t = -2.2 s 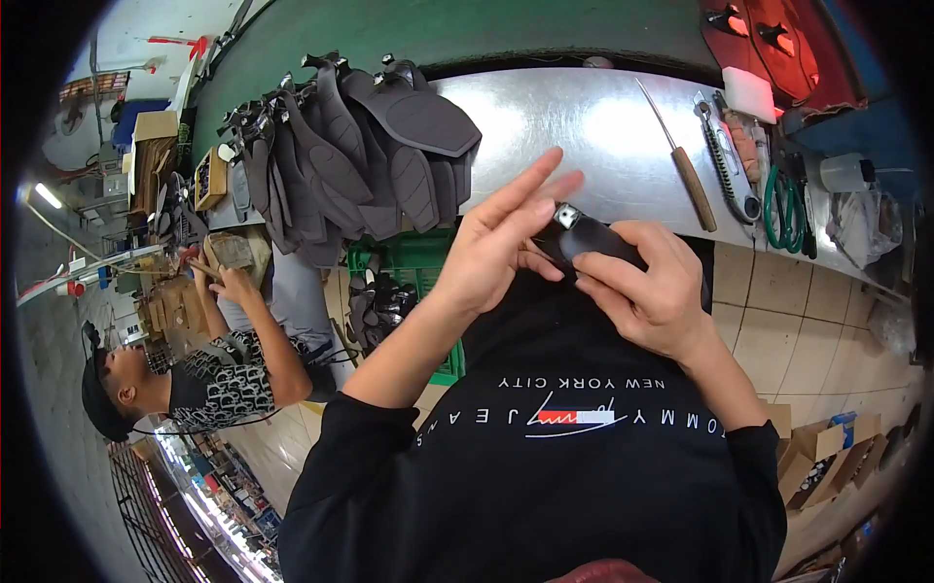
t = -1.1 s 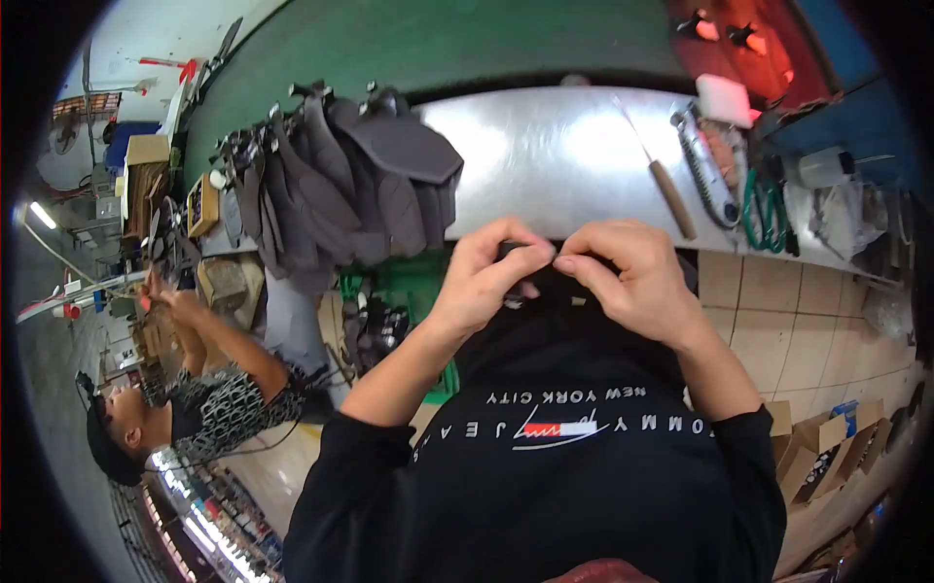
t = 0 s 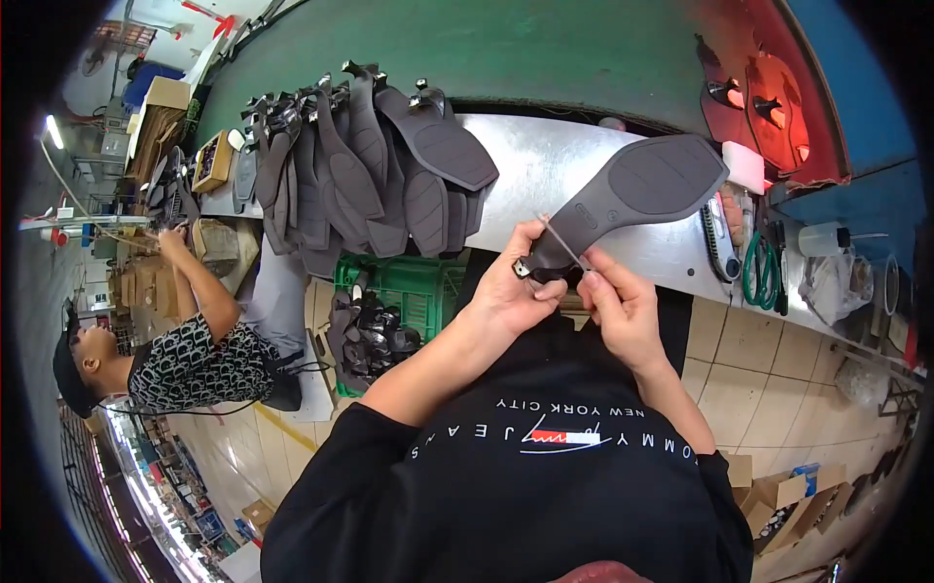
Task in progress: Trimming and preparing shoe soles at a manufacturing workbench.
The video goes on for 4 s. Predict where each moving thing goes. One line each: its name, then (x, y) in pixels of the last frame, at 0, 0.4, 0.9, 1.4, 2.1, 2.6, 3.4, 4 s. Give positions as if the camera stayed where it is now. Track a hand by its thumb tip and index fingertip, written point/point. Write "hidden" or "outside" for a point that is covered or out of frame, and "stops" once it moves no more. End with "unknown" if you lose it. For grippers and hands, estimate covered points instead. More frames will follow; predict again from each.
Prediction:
wooden-handled awl: (572, 255) (562, 274) (554, 277) (560, 269) (643, 257) (647, 240) (610, 234) (496, 287)
dark grey heeled shoe sole: (628, 197) (618, 236) (609, 250) (483, 152) (337, 102) (332, 180) stops
dark grey heeled shoe sole: hidden hidden hidden hidden hidden hidden (353, 314) (406, 330)
left hand: (538, 217)/(550, 230) (486, 202)/(546, 237) (435, 207)/(537, 235) (497, 185)/(519, 234) (344, 126)/(359, 115) (291, 180)/(317, 163) (365, 323)/(357, 302) (402, 284)/(400, 245)
right hand: (591, 278)/(582, 247) (576, 289)/(568, 251) (578, 291)/(572, 284) (578, 287)/(580, 287) (643, 269)/(633, 285) (650, 253)/(640, 268) (615, 246)/(608, 260) (517, 299)/(490, 263)

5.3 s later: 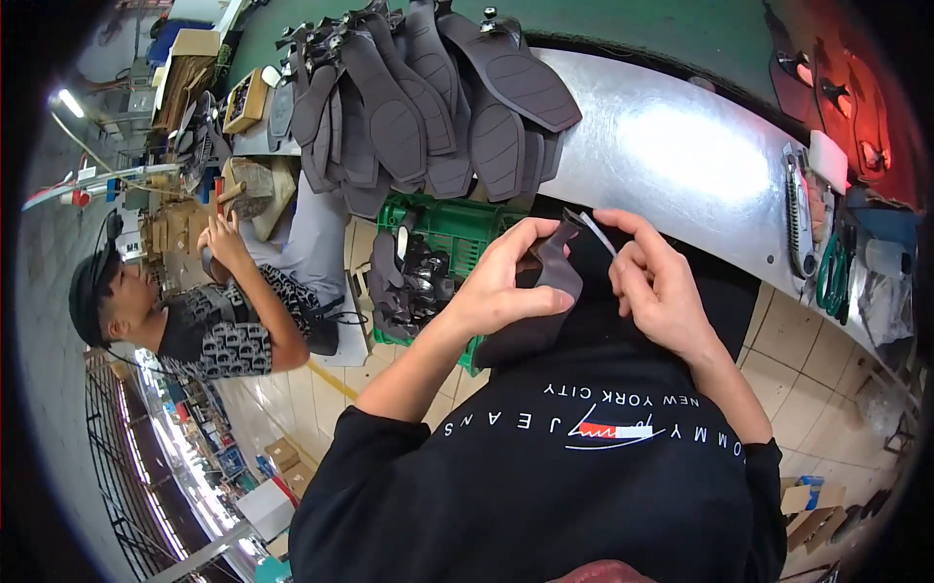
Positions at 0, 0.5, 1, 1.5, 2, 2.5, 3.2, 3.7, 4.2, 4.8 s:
wooden-handled awl: (609, 248) (592, 252) (593, 253) (593, 259) (594, 267) (650, 247) (687, 282) (714, 244) (685, 253) (681, 256)
dark grey heeled shoe sole: (540, 291) (537, 296) (538, 298) (535, 301) (530, 304) (500, 283) outside (442, 71) stops
left hand: (567, 303)/(565, 236) (566, 306)/(560, 234) (566, 308)/(561, 239) (560, 314)/(560, 242) (542, 317)/(563, 255) (500, 208)/(551, 201) (323, 8)/(314, 3) (390, 29)/outside (381, 268)/(376, 291) (386, 272)/(392, 276)
right hand: (619, 262)/(601, 214) (603, 264)/(582, 220) (604, 265)/(581, 221) (603, 268)/(580, 222) (606, 278)/(578, 231) (651, 247)/(617, 199) (684, 224)/(659, 196) (708, 220)/(683, 212) (668, 225)/(646, 229) (665, 227)/(647, 232)

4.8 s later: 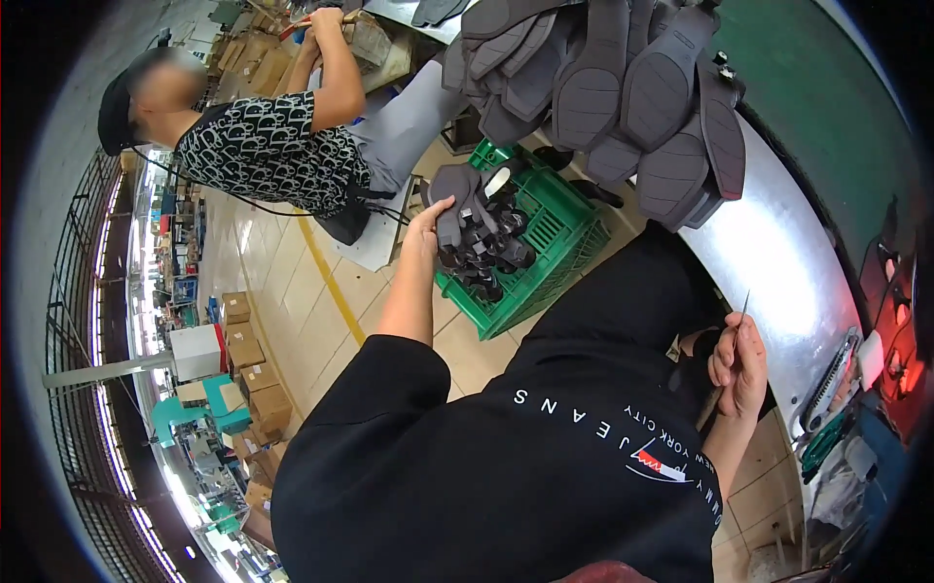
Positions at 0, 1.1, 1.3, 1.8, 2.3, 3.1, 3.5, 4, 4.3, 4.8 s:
wooden-handled awl: (733, 350) (770, 385) (792, 460) (777, 448) (836, 323) (802, 332) (818, 382) stops
silver and black utility knife: (829, 383) (829, 383) (829, 383) (829, 383) (829, 383) (829, 383) (843, 343) (833, 348) (814, 385) (742, 367)
bunch of dark grey shoe soles: (455, 201) (526, 271) (737, 386) (782, 321) (809, 318) stops
dark grey heeled shoe sole: hidden hidden hidden hidden (780, 329) (706, 354) (744, 265) (693, 322) (686, 334) (713, 346)
dark grey heeled shoe sole: hidden hidden hidden (777, 378) (807, 363) stops
left hand: (451, 199)/(453, 205) (486, 278)/(521, 246) (714, 319)/(733, 299) (791, 361)/(808, 354) (811, 309)/(864, 268) (768, 376)/(797, 303) (781, 297)/(799, 234) (729, 359)/(737, 303) (719, 369)/(725, 315) (716, 378)/(731, 323)
right hand: (746, 323)/(730, 317) (785, 363)/(768, 354) (824, 435)/(815, 421) (804, 414)/(805, 393) (828, 330)/(839, 305) (804, 342)/(799, 323) (834, 350)/(844, 349) (831, 367)/(850, 366) (804, 398)/(829, 374) (739, 383)/(758, 339)

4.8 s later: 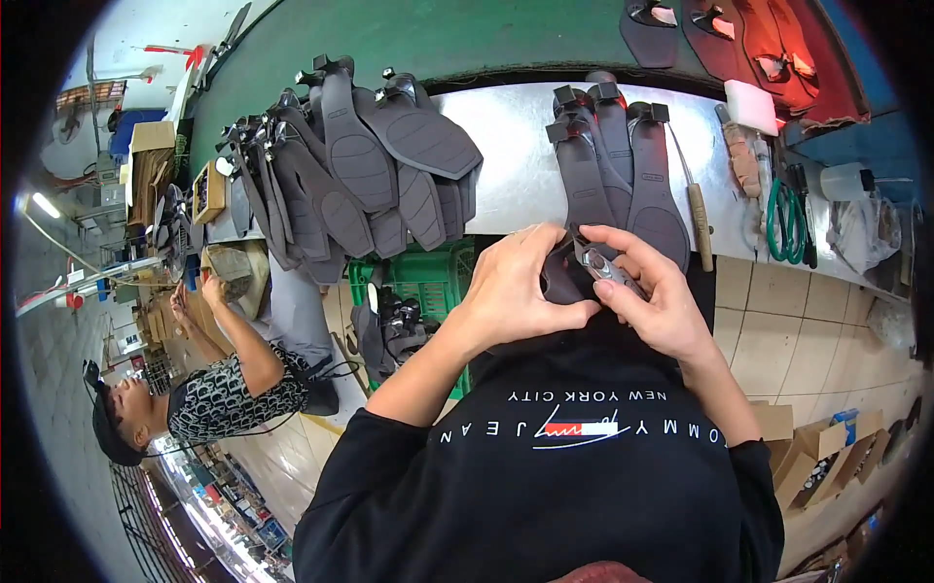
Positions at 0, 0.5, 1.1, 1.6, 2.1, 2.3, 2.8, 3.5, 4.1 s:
silver and black utility knife: (606, 271) (605, 268) (597, 269) (603, 277) (600, 277) (594, 274) (670, 199) (722, 130) (725, 187)
dark grey heeled shoe sole: (559, 284) (557, 287) (541, 291) (535, 295) (535, 296) (532, 296) (521, 297) (319, 139) (341, 150)
dark grey heeled shoe sole: (582, 189) (582, 189) (582, 189) (582, 189) (582, 189) (582, 189) (582, 189) (582, 189) (582, 221)
left hand: (586, 304)/(560, 250) (584, 305)/(560, 251) (576, 315)/(557, 270) (572, 324)/(558, 277) (573, 328)/(565, 284) (576, 322)/(565, 280) (574, 299)/(557, 275) (302, 94)/(265, 73) (580, 148)/(563, 119)
right hand: (604, 290)/(590, 239) (603, 289)/(589, 237) (597, 294)/(578, 245) (602, 301)/(578, 250) (599, 297)/(582, 249) (596, 294)/(579, 247) (670, 221)/(670, 167) (712, 140)/(724, 84) (720, 163)/(727, 117)

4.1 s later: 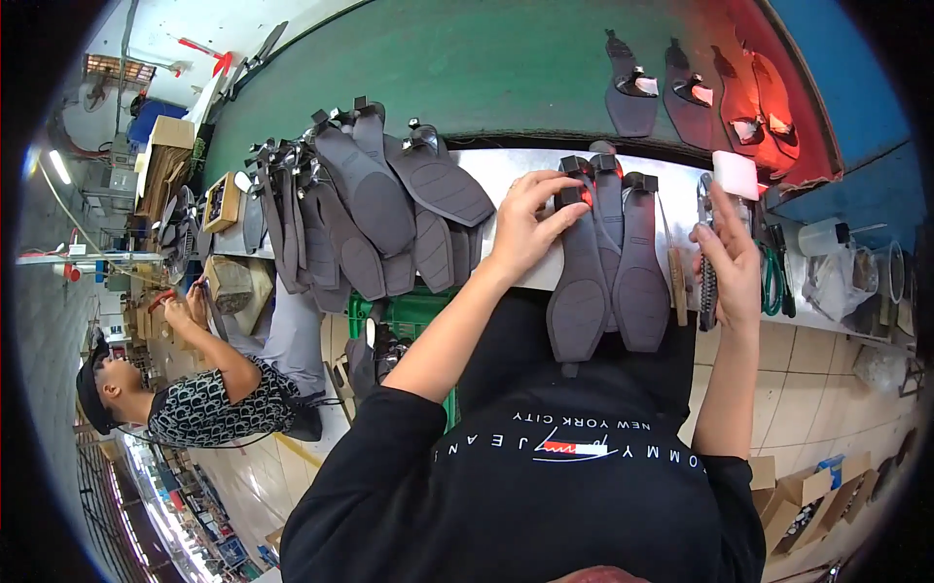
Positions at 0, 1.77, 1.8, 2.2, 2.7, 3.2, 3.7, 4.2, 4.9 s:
silver and black utility knife: (706, 251) (623, 296) (623, 295) (623, 295) (622, 294) (617, 299) (616, 310) (614, 310) (663, 271)
dark grey heeled shoe sole: (578, 277) (587, 321) (587, 321) (587, 320) (585, 322) (580, 325) (570, 327) stops
left hand: (581, 212)/(569, 184) (606, 343)/(587, 285) (606, 342)/(587, 285) (605, 343)/(588, 286) (599, 345)/(588, 289) (594, 348)/(587, 297) (577, 352)/(583, 312) (580, 350)/(582, 316) (584, 341)/(588, 316)
right hand: (704, 229)/(714, 187) (618, 310)/(613, 266) (618, 311)/(613, 267) (615, 313)/(611, 267) (615, 310)/(609, 268) (615, 317)/(603, 270) (612, 329)/(597, 287) (610, 327)/(604, 282) (649, 282)/(650, 237)

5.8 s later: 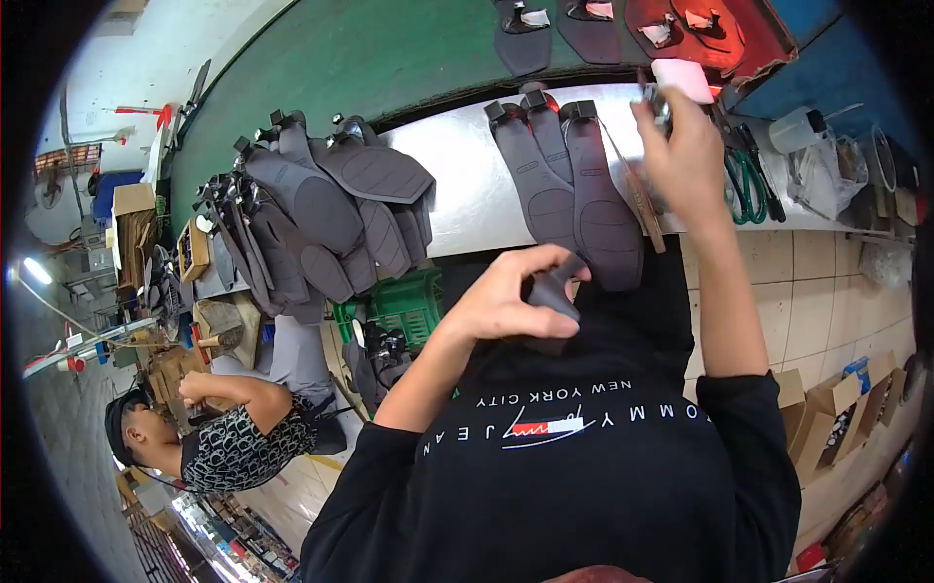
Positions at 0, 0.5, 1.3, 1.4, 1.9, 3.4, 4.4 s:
wooden-handled awl: (633, 182) (652, 224) (550, 267) (551, 269) (552, 266) (661, 248) (598, 226)
silver and black utility knife: (657, 114) (662, 148) stops
dark grey heeled shoe sole: (550, 303) (525, 285) (533, 293) (533, 295) (531, 303) (247, 232) hidden
dark grey heeled shoe sole: (600, 201) (600, 201) (600, 201) (600, 201) (600, 201) (600, 201) (530, 275)
left hand: (569, 331)/(582, 281) (538, 294)/(554, 248) (547, 307)/(557, 245) (550, 310)/(556, 254) (550, 324)/(553, 283) (214, 185)/(195, 155) (531, 187)/(539, 173)
right hand: (637, 123)/(649, 98) (619, 141)/(622, 127) (568, 281)/(545, 223) (564, 284)/(541, 228) (564, 279)/(539, 241) (648, 197)/(627, 172) (589, 237)/(567, 216)

